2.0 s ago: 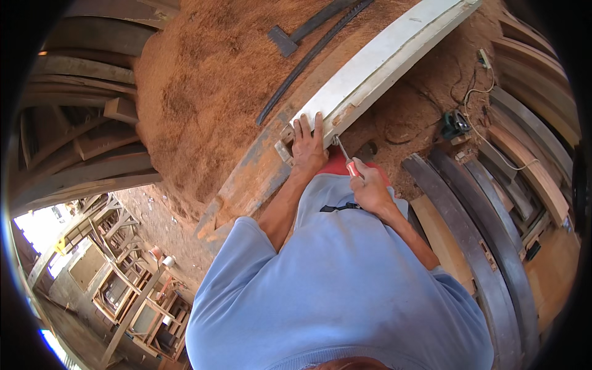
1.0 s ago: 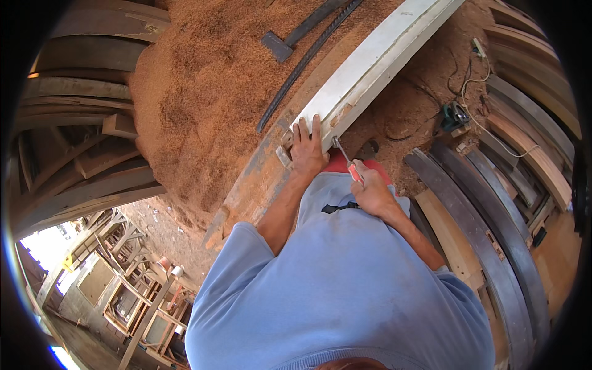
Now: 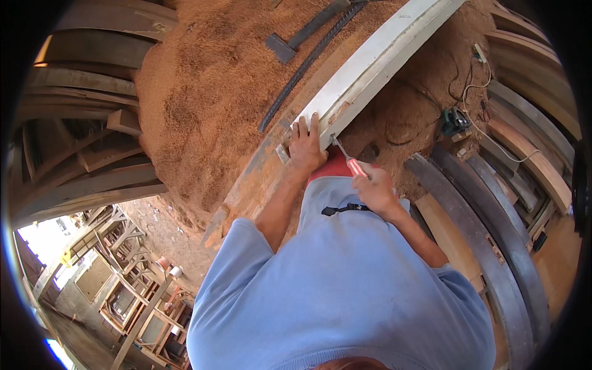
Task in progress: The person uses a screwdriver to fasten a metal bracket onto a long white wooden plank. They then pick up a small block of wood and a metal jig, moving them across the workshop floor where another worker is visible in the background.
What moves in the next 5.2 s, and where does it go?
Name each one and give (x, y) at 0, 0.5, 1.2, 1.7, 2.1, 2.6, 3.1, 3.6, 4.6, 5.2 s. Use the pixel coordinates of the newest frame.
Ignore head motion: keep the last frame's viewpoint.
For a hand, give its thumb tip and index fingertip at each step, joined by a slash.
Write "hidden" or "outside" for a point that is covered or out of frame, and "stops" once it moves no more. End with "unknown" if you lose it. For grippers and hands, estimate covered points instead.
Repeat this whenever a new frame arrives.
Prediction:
right hand: (359, 177)/(352, 162) (354, 174)/(348, 166) (360, 163)/(353, 161) (360, 161)/(352, 156) (360, 177)/(353, 164) (353, 175)/(346, 161) (356, 179)/(356, 158) (354, 167)/(347, 169) (355, 178)/(355, 157) (351, 178)/(355, 171)

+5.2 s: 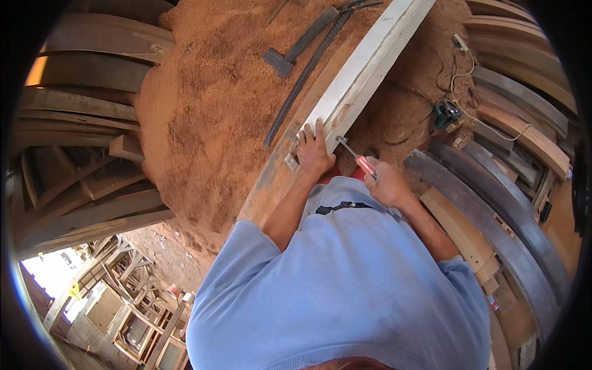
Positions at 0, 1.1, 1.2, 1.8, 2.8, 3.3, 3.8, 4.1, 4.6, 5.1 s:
red-handled screwdriver: (363, 163) (359, 155) (358, 155) (335, 131) (326, 119) (324, 121) (323, 122) (323, 120) (323, 121) (316, 123)
long white wooden plank: (372, 60) (376, 52) (378, 51) (364, 34) (363, 36) stops
left hand: (331, 156)/(318, 119) (330, 153)/(316, 116) (330, 154)/(316, 117) (315, 139)/(309, 106) (314, 121)/(312, 111) stops
right hand: (362, 176)/(364, 169) (358, 163)/(358, 163) (358, 166)/(358, 162) (339, 138)/(348, 132) (334, 122)/(343, 116) (334, 126)/(342, 118) (331, 125)/(341, 119) (331, 123)/(341, 117) (332, 125)/(342, 117) (324, 128)/(326, 120)

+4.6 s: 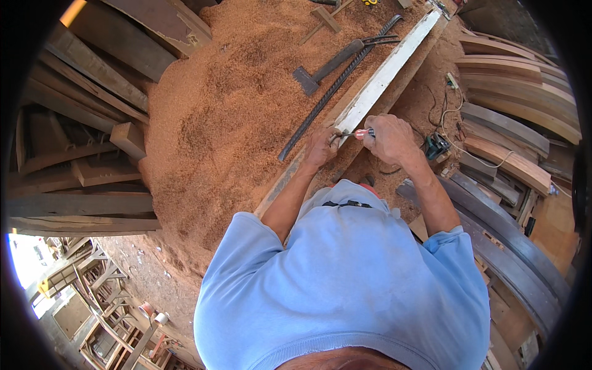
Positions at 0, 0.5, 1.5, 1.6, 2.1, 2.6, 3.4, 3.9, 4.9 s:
right hand: (368, 138)/(375, 133) (361, 140)/(361, 134) (362, 135)/(371, 132) (363, 135)/(371, 131) (358, 141)/(363, 136) (363, 142)/(364, 137) (376, 133)/(373, 124) (374, 135)/(371, 126) (369, 137)/(366, 131)

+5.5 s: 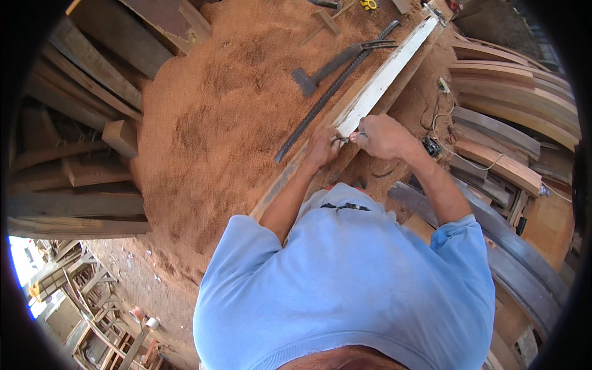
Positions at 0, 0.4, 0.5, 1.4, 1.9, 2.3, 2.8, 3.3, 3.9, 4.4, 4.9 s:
long white wooden plank: (386, 76) (391, 69) (387, 66) (389, 68) (381, 82) (377, 83) (383, 76) (384, 78) (386, 74) (377, 83) (369, 88)
left hand: (337, 141)/(337, 136) (336, 141)/(336, 136) (335, 142)/(335, 137) (337, 140)/(336, 136) (340, 143)/(340, 132) (343, 145)/(344, 138) (342, 143)/(345, 138) (345, 146)/(348, 141) (341, 146)/(345, 139) (341, 146)/(342, 135) (358, 139)/(367, 145)
right hand: (357, 138)/(366, 135) (359, 147)/(362, 144) (356, 147)/(360, 145) (349, 141)/(354, 141) (361, 146)/(367, 153) (364, 153)/(362, 147) (361, 144)/(363, 144) (368, 148)/(369, 143) (363, 144)/(372, 147) (371, 148)/(370, 140) (366, 141)/(370, 140)

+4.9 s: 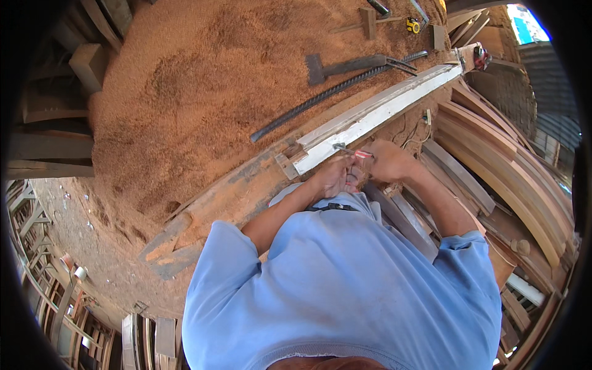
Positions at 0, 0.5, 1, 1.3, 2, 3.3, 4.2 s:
red-handled screwdriver: (361, 154) (358, 165) (362, 168) (357, 175) (356, 174) (358, 166) (358, 169)
left hand: (352, 154)/(359, 163) (353, 153)/(358, 166) (351, 154)/(360, 165) (350, 158)/(357, 169) (347, 153)/(356, 162) (342, 149)/(350, 155) (332, 157)/(335, 152)
right hand: (363, 162)/(365, 161) (360, 172)/(362, 172) (363, 172)/(358, 171) (363, 187)/(362, 167) (360, 184)/(359, 166) (364, 173)/(370, 159) (360, 183)/(365, 180)

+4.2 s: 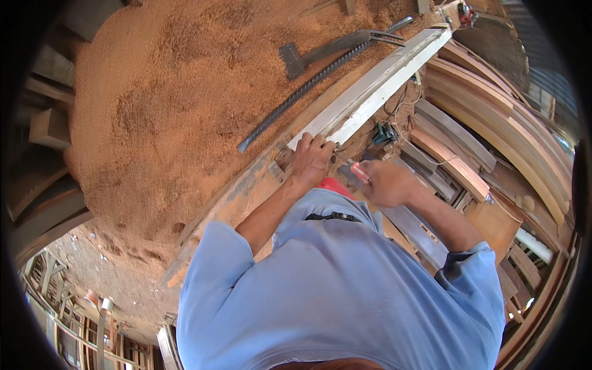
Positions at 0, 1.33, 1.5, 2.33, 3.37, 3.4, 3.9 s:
red-handled screwdriver: (358, 170) (354, 165) (354, 166) (356, 162) (356, 158) stops
right hand: (362, 187)/(367, 180) (363, 182)/(366, 172) (358, 178)/(363, 167) (357, 177)/(357, 174) (365, 170)/(371, 158) (367, 167)/(373, 157) (369, 164)/(375, 155)

